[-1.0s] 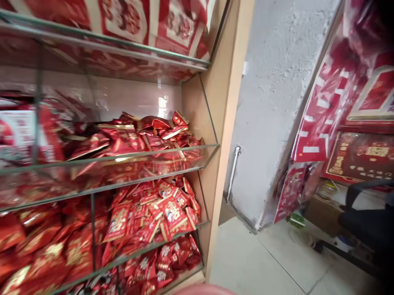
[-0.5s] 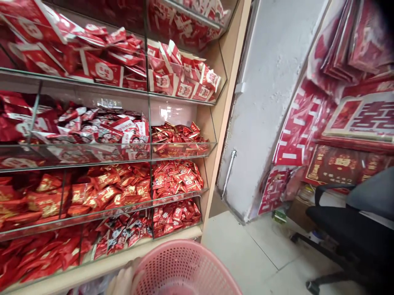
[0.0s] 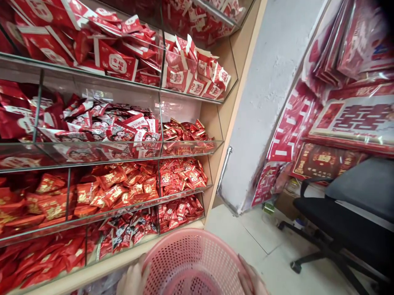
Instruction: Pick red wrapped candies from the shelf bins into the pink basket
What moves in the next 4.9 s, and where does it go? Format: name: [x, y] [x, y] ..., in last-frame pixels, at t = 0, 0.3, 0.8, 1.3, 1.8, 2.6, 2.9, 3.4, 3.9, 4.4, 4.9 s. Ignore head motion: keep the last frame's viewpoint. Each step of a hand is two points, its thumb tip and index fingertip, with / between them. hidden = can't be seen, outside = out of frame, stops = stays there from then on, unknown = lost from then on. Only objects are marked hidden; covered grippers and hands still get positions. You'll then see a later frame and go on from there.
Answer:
pink plastic basket: [192, 269] [190, 265] [188, 278] [183, 264] [184, 263] [184, 288] [185, 286] [184, 272] [191, 265] [185, 271] [189, 270]
red wrapped candy: hidden hidden hidden hidden [198, 174] [183, 232] [180, 267] [176, 274] stops
left hand: [147, 261]/[146, 254] [143, 266]/[145, 258] [138, 273]/[138, 265] [156, 243]/[148, 242] [154, 245]/[147, 242] [156, 245]/[148, 245] [156, 246]/[148, 244] [155, 245]/[149, 244] [153, 248]/[148, 247] [146, 256]/[140, 253] [146, 256]/[140, 253]

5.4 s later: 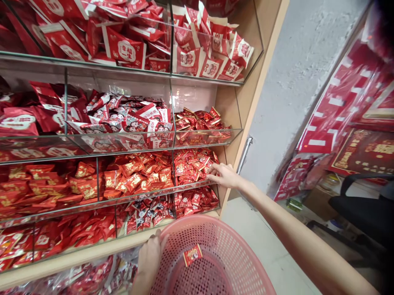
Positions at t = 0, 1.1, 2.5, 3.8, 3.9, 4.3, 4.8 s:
pink plastic basket: [204, 262] [203, 268] [196, 254] [196, 257] [196, 257] [197, 259] [196, 264]
red wrapped candy: [207, 170] [191, 251] [191, 259] stops
red wrapped candy: hidden hidden hidden hidden hidden [214, 170] [210, 202]
left hand: [165, 236]/[159, 233] [166, 236]/[160, 233] [170, 230]/[164, 232] stops
right hand: [206, 176]/[210, 175] [192, 256]/[190, 244] [209, 228]/[205, 220] [208, 170]/[210, 163] [210, 170]/[211, 163] [214, 173]/[216, 168] [212, 199]/[205, 202]

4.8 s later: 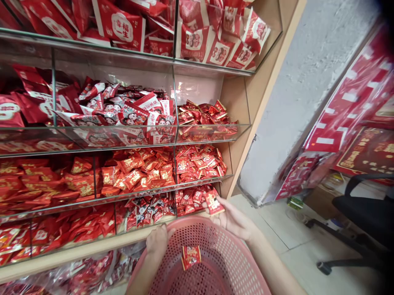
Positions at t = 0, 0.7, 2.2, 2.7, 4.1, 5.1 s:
pink plastic basket: [197, 262] [200, 271] [197, 252] [197, 251] [197, 255] [199, 273]
red wrapped candy: [214, 202] [209, 258] [203, 258] stops
red wrapped candy: hidden hidden hidden hidden [208, 163] [206, 246]
right hand: [216, 198]/[208, 201] [207, 255]/[209, 255] [196, 164]/[204, 152] [199, 165]/[206, 153] [207, 169]/[208, 152] [204, 245]/[208, 242]

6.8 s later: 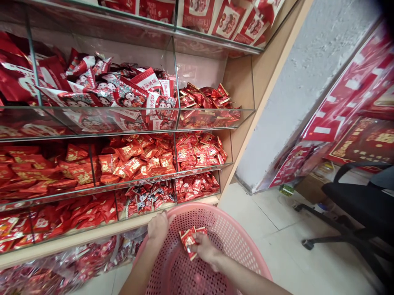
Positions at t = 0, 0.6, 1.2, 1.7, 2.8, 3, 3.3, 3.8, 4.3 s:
pink plastic basket: [200, 256] [202, 256] [202, 255] [203, 255] [200, 243] [200, 241] stops
red wrapped candy: [191, 245] [178, 256] [179, 252] stops
right hand: [189, 248]/[189, 243] [178, 263]/[181, 255] [188, 257]/[187, 252] [179, 265]/[173, 253] [204, 160]/[207, 152] [199, 159]/[206, 151] [200, 157]/[207, 149] [203, 151]/[208, 154] [182, 149]/[190, 153]

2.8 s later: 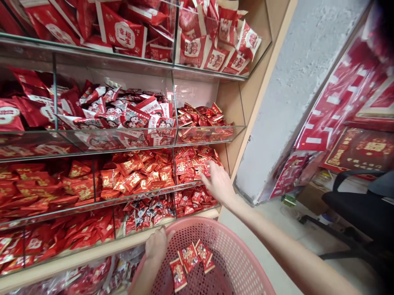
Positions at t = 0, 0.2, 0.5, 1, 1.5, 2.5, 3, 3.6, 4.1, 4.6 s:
pink plastic basket: [202, 262] [201, 260] [201, 258] [202, 259] [201, 258] [202, 263] [202, 264] [206, 275] [206, 278] [205, 279]
red wrapped candies: hidden hidden hidden hidden hidden [182, 167] [181, 166] [210, 183] [197, 277] [194, 280]
right hand: [202, 173]/[205, 165] [198, 172]/[205, 164] [199, 170]/[206, 162] [202, 164]/[207, 167] [181, 163]/[189, 167] [177, 169]/[185, 162] [178, 171]/[184, 161] [211, 179]/[210, 175] [198, 265]/[201, 264] [196, 267]/[203, 271]

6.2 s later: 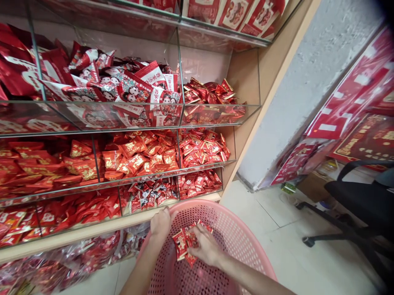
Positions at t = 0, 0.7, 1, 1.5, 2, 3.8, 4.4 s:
pink plastic basket: [206, 252] [206, 253] [206, 253] [206, 252] [204, 241] [202, 231] [203, 234]
red wrapped candies: [193, 253] [192, 253] [194, 251] [192, 248] [198, 247] stops
right hand: [188, 251]/[188, 236] [193, 265]/[189, 246] [196, 259]/[192, 244] [194, 254]/[191, 241] [200, 198]/[197, 191] unknown

